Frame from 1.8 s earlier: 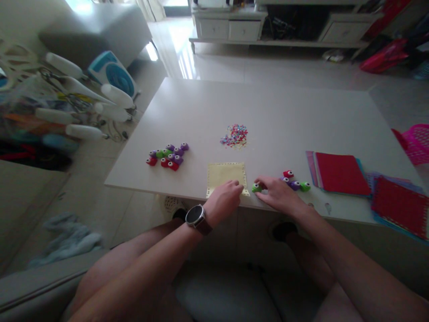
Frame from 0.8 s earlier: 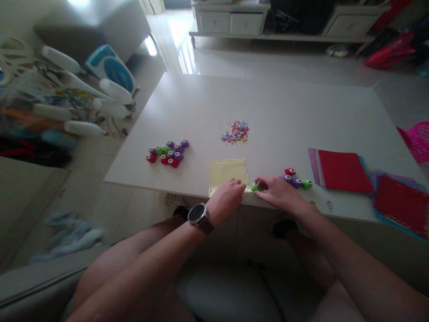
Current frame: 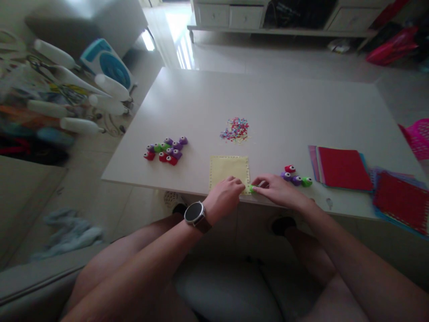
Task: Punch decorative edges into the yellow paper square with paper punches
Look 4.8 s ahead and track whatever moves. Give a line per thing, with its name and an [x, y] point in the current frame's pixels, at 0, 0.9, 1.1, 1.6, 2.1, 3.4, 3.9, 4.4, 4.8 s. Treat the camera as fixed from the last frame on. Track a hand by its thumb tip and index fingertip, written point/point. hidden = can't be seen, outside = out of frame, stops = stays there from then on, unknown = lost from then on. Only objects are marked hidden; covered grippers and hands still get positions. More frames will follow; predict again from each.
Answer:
green paper punch: [250, 189] [247, 189] [247, 190] [246, 190] [246, 190] hidden hidden hidden [273, 181]
left hand: [237, 195]/[242, 197] [234, 195]/[244, 194] [232, 197]/[253, 188] [235, 197]/[252, 189] [236, 195]/[253, 189] [234, 191]/[240, 189] [231, 197]/[241, 188] [233, 191]/[236, 194] [244, 194]/[248, 194]
right hand: [253, 188]/[252, 189] [249, 188]/[248, 188] [250, 187]/[248, 188] [251, 189]/[250, 188] [250, 189]/[250, 188] [262, 186]/[252, 183] [260, 180]/[250, 172] [251, 182]/[245, 179] [244, 180]/[239, 181]

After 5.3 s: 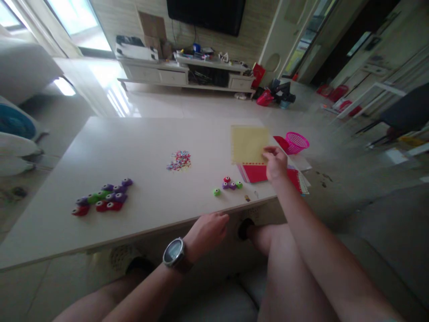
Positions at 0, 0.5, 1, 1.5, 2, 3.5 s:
yellow paper square: [250, 145] [297, 178] [289, 179] stops
left hand: [223, 228]/[224, 231] [217, 234]/[221, 235] [213, 232]/[217, 234] [206, 227]/[209, 228] [202, 217]/[206, 219] [204, 225]/[208, 226]
right hand: [261, 154]/[264, 150] [308, 182]/[310, 180] [293, 180]/[294, 176] [253, 175]/[252, 172] [251, 171]/[252, 169] [252, 176]/[251, 173]

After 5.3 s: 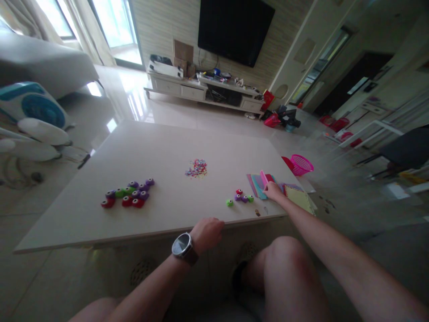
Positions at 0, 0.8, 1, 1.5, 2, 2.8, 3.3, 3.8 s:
light blue paper square: [259, 187] [259, 188] [259, 189] [257, 181] [200, 197] [203, 208] [205, 207] [203, 215]
left hand: [217, 234]/[220, 234] [216, 234]/[219, 233] [217, 235]/[219, 233] [220, 227]/[222, 228] [196, 202]/[193, 189] [192, 207]/[189, 187] [209, 217]/[215, 207] [208, 221]/[211, 208]
right hand: [264, 192]/[265, 192] [263, 192]/[263, 193] [259, 190]/[263, 192] [261, 178]/[261, 179] [197, 219]/[199, 220] [227, 201]/[225, 198] [224, 208]/[220, 201] [220, 209]/[217, 201]

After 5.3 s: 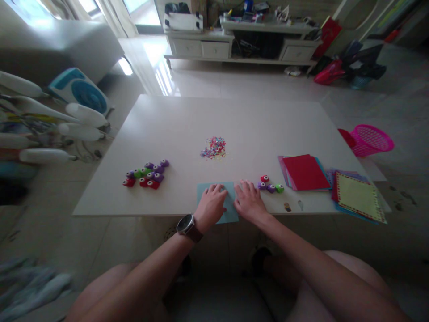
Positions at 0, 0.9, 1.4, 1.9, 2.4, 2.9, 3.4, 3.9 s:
green paper punch: hidden hidden hidden [247, 193] [239, 188] [238, 189] stops
left hand: [224, 209]/[228, 196] [220, 202]/[223, 186] [221, 203]/[221, 188] [220, 204]/[219, 191] [220, 204]/[225, 193] stops
right hand: [237, 198]/[235, 188] [237, 199]/[234, 190] [246, 189]/[241, 187] [253, 196]/[246, 192] [242, 192]/[240, 188] [240, 193]/[240, 189] stops

